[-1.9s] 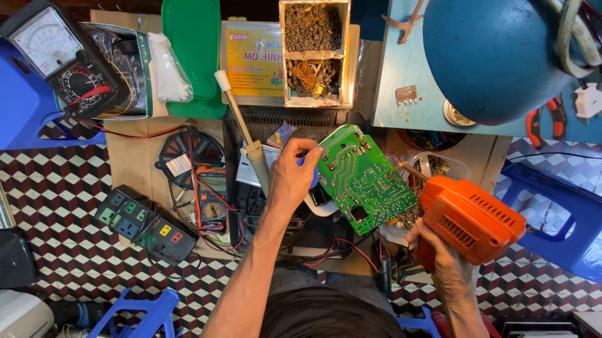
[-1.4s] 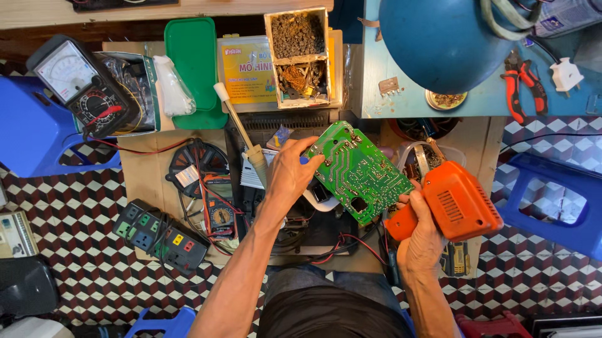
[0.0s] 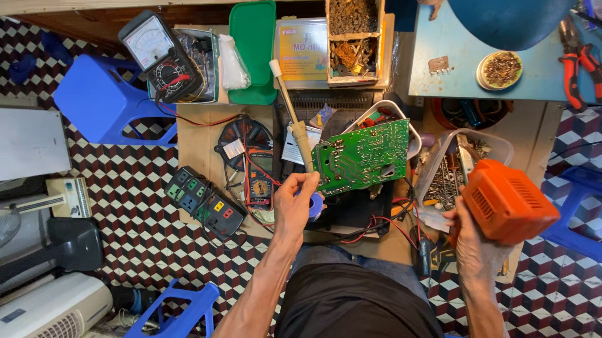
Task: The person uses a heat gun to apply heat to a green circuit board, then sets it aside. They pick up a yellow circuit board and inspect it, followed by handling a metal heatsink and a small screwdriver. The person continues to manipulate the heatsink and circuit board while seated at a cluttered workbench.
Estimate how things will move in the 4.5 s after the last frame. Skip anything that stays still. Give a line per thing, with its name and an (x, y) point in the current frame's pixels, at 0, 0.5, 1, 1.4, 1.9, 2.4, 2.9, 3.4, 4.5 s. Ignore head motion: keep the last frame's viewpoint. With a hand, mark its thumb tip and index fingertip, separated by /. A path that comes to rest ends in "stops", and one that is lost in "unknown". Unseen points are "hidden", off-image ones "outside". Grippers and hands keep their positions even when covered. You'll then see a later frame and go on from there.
green circuit board: (362, 157) (358, 173) (364, 165) (359, 165) (367, 166) (365, 166) (368, 154) (410, 155) (357, 158)
orange soldering gun: (503, 202) (459, 183) stops
blue solder wire spool: (314, 205) (320, 219) (336, 217) (337, 218) (337, 221) (338, 221) (310, 184) (336, 157) (309, 195)
left hand: (316, 174)/(318, 180) (321, 189)/(325, 196) (346, 187)/(344, 192) (354, 194)/(348, 199) (358, 203)/(351, 202) (356, 202)/(351, 202) (321, 162)/(323, 162) (352, 141)/(356, 126) (324, 176)/(314, 145)
right hand: (458, 202)/(467, 191) (465, 204)/(490, 182) (381, 165)/(384, 153) (366, 158)/(372, 137) (372, 164)/(379, 143) (373, 160)/(380, 144) (412, 131)/(408, 129) (461, 147)/(456, 137) (390, 135)/(394, 128)

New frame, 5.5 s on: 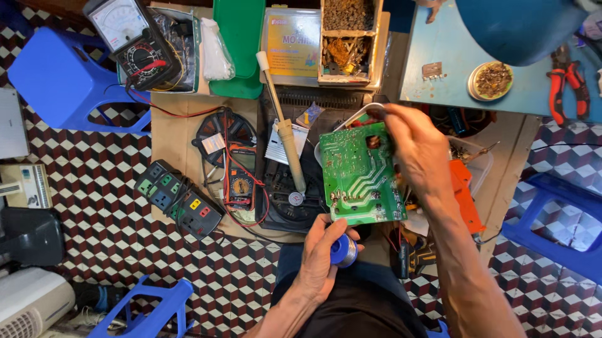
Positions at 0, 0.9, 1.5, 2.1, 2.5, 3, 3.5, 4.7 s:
green circuit board: (362, 175) (528, 299) (359, 144) (373, 127) (377, 117) (378, 111) stops
orange soldering gun: (461, 186) (461, 186) (461, 186) (461, 186) (461, 186) (456, 186) (465, 201) (443, 180)
blue solder wire spool: (342, 250) outside (313, 266) (344, 175) (353, 176) (353, 169) (359, 236) (338, 172)
left hand: (341, 220)/(344, 219) outside (311, 240)/(321, 240) (343, 145)/(347, 154) (355, 143)/(360, 151) (362, 129)/(372, 127) (395, 211)/(400, 217) (359, 141)/(360, 149)
right hand: (394, 122)/(392, 110) outside/(574, 291) (407, 121)/(401, 109) (419, 105)/(421, 94) (420, 89)/(419, 77) (479, 215)/(491, 203) (407, 197)/(395, 196) (453, 203)/(474, 177)

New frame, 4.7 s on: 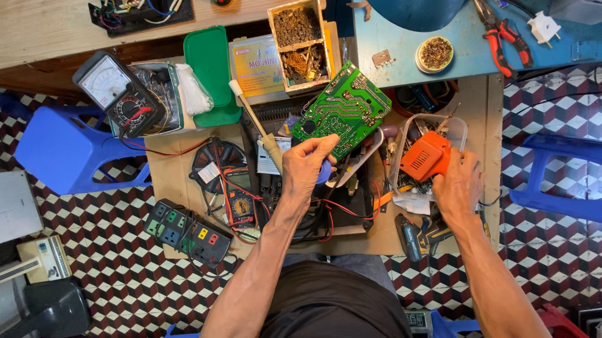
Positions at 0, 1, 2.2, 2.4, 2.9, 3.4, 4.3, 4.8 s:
orange soldering gun: (426, 158) (461, 185) (438, 183) (437, 181) (449, 181) (438, 180) stops
blue solder wire spool: (323, 171) (328, 154) (330, 155) (332, 155) (331, 157) (334, 154) (340, 146) (340, 145)
left hand: (333, 138)/(337, 147) (341, 131)/(339, 136) (346, 135)/(341, 138) (347, 136)/(342, 139) (345, 136)/(339, 140) (348, 134)/(341, 137) (357, 135)/(349, 134) (357, 135)/(349, 134)
right hand: (443, 177)/(453, 148) (415, 191)/(415, 189) (396, 192)/(396, 197) (395, 189)/(395, 191) (405, 186)/(403, 191) (398, 188)/(394, 195) (395, 190)/(393, 189) (397, 187)/(397, 188)

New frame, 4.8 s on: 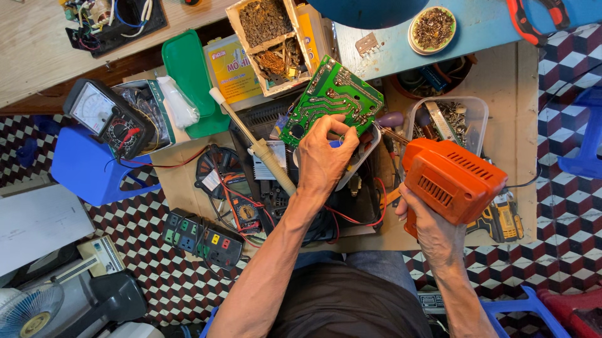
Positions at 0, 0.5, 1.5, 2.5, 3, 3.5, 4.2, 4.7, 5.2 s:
orange soldering gun: (451, 180) (446, 179) (441, 175) stops
right hand: (404, 188)/(404, 188) (401, 188)/(403, 185) (398, 185)/(401, 179) stops

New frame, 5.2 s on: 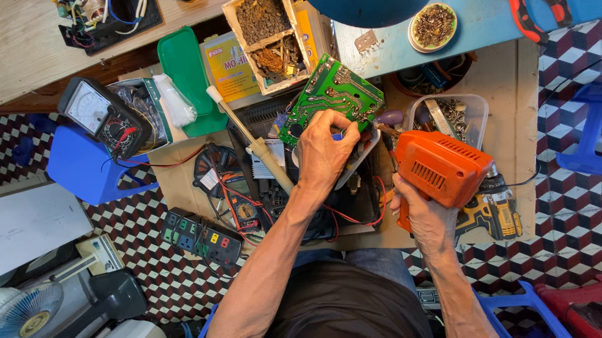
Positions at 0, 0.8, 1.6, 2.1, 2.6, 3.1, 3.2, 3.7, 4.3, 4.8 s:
orange soldering gun: (440, 168) (440, 169) (441, 168) (466, 177) (458, 181) (450, 178) (449, 179) (443, 178) (441, 174) (441, 173)
blue solder wire spool: (337, 137) (337, 137) (339, 136) (317, 146) (325, 154) (332, 147) (332, 147) (331, 143) stops
left hand: (355, 125)/(346, 127) (356, 125)/(346, 127) (357, 123)/(348, 125) (334, 129)/(325, 132) (337, 128)/(331, 129) (347, 128)/(339, 131) stops
right hand: (398, 180)/(401, 174) (398, 179)/(401, 173) (398, 179)/(401, 172) (417, 184)/(422, 172) (408, 189)/(417, 174) (399, 186)/(404, 179) (398, 187)/(402, 180) (395, 186)/(396, 183) (392, 181)/(397, 175) (393, 182)/(398, 174)

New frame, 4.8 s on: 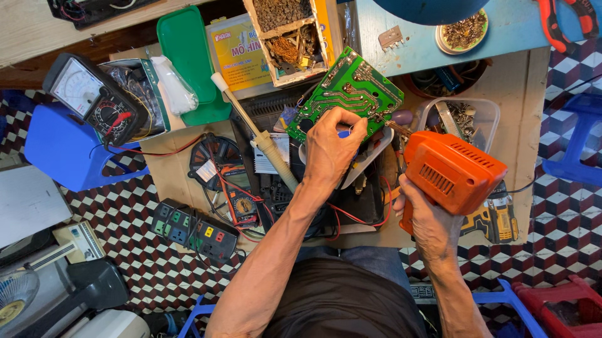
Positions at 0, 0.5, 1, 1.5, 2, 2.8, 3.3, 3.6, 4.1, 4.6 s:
orange soldering gun: (451, 173) (451, 173) (453, 174) (452, 173) (452, 175) (509, 191) (467, 165) (470, 159) stops
blue solder wire spool: (343, 134) (344, 134) (345, 135) (346, 133) (347, 134) (335, 222) (364, 258) (263, 196) (381, 237) outside
left hand: (364, 120)/(355, 123) (364, 120)/(355, 122) (365, 121)/(356, 122) (367, 120)/(358, 122) (368, 121)/(359, 123) (345, 195)/(345, 198) (378, 242)/(379, 233) (264, 178)/(266, 172) (393, 197)/(396, 176) (356, 158)/(321, 126)
right hand: (403, 180)/(408, 172) (404, 179)/(407, 172) (404, 180)/(408, 174) (404, 180)/(407, 175) (405, 181)/(409, 175) (492, 200)/(534, 197) (480, 202)/(517, 185) (473, 254)/(503, 242) (417, 229)/(402, 192) outside

